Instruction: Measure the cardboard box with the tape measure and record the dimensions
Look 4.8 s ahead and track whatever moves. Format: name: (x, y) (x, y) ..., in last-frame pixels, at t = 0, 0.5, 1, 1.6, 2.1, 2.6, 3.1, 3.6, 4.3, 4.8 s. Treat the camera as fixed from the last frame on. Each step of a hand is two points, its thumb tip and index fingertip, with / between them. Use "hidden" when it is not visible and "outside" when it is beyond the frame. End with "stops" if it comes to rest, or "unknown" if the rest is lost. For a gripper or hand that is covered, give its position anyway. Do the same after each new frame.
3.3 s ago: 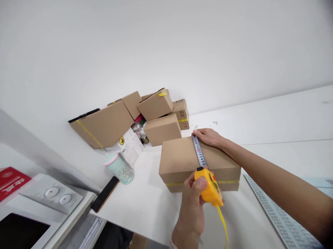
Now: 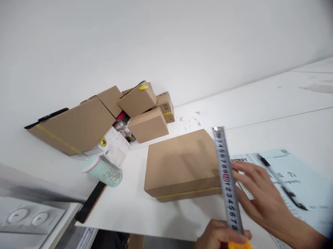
black and clear pen: (281, 182) (281, 182) (281, 182) (300, 170) (323, 166) (327, 169) (325, 170) stops

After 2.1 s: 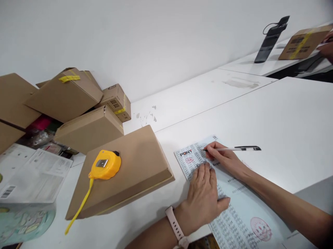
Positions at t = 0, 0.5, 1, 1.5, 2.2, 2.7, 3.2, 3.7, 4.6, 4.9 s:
right hand: (207, 146)/(208, 153) (205, 152)/(215, 157) (206, 154)/(216, 159) (207, 155)/(217, 159) (208, 154)/(217, 158) (207, 154)/(218, 159) (207, 152)/(214, 156) (207, 155)/(217, 159) stops

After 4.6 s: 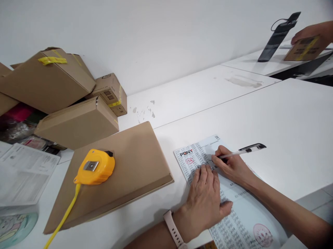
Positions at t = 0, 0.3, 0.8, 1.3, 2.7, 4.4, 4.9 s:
yellow tape measure: (96, 167) (96, 167) (96, 167) (96, 167) (101, 164) (39, 187) (57, 177)
black and clear pen: (238, 153) (237, 152) (237, 152) (238, 151) (214, 185) stops
left hand: (235, 202)/(215, 171) (235, 202)/(215, 172) (235, 202)/(215, 171) (235, 202)/(215, 171) (110, 171)/(84, 153) (23, 176)/(48, 171) (33, 176)/(55, 168)
right hand: (210, 157)/(220, 161) (210, 156)/(221, 162) (211, 157)/(220, 161) (212, 155)/(220, 161) (216, 148)/(211, 144) (148, 135)/(160, 145) unknown

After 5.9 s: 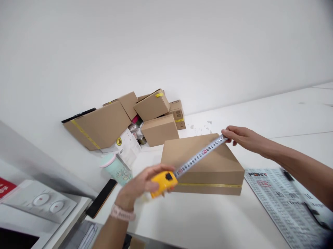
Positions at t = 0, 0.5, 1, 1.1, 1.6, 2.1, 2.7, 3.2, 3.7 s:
yellow tape measure: (163, 183) (220, 195) (236, 215) (236, 216) (165, 211) (163, 189) (209, 191) (220, 200) (233, 206)
cardboard box with yellow tape seam: (202, 165) (202, 165) (202, 165) (202, 165) (202, 165) (206, 164) (200, 143) stops
left hand: (162, 186)/(175, 169) (219, 185)/(223, 178) (232, 205)/(231, 186) (232, 205)/(231, 185) (161, 220)/(154, 186) (156, 193)/(160, 169) (217, 200)/(203, 167) (227, 206)/(218, 177) (248, 219)/(226, 183)
right hand: (219, 131)/(227, 142) (197, 132)/(206, 136) (198, 135)/(211, 136) (198, 135)/(211, 136) (240, 133)/(235, 141) (235, 160)/(231, 149) (214, 119)/(212, 123) (216, 121)/(203, 118) (218, 124)/(203, 123)

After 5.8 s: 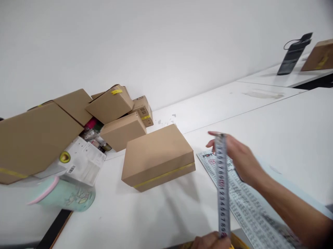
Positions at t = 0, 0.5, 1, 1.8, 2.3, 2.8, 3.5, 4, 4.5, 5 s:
yellow tape measure: hidden (246, 238) (170, 195) (147, 142) stops
black and clear pen: (238, 167) (238, 167) (238, 167) (264, 150) (260, 153) (259, 155) (258, 153) stops
right hand: (220, 141)/(206, 136) (282, 176)/(272, 170) (243, 151)/(227, 150) (234, 153)/(238, 159) (233, 157)/(243, 163) stops

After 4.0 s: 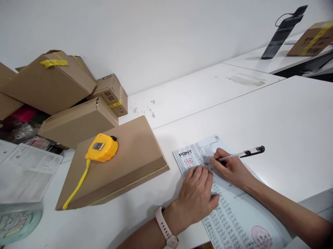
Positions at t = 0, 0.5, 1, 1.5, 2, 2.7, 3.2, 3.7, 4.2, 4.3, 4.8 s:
yellow tape measure: (102, 148) (102, 148) (102, 148) (102, 148) (102, 148) (102, 148) (102, 148) (102, 145) (145, 239) outside outside
black and clear pen: (237, 156) (239, 155) (237, 154) (237, 154) (237, 154) (239, 153) (209, 165) stops
left hand: (222, 196)/(213, 173) (221, 196)/(213, 173) (221, 196)/(213, 173) (221, 196)/(213, 173) (221, 196)/(213, 173) (220, 195)/(212, 173) (156, 171)/(154, 157) (109, 151)/(98, 141) outside/(131, 199) outside/(153, 227) outside/(109, 236)
right hand: (208, 158)/(218, 164) (209, 158)/(220, 164) (210, 158)/(220, 164) (210, 158)/(220, 164) (211, 157)/(220, 163) (212, 156)/(221, 162) (223, 150)/(211, 142) (220, 148)/(214, 144) (220, 177)/(203, 172) (209, 230)/(179, 226) (137, 235)/(130, 245)

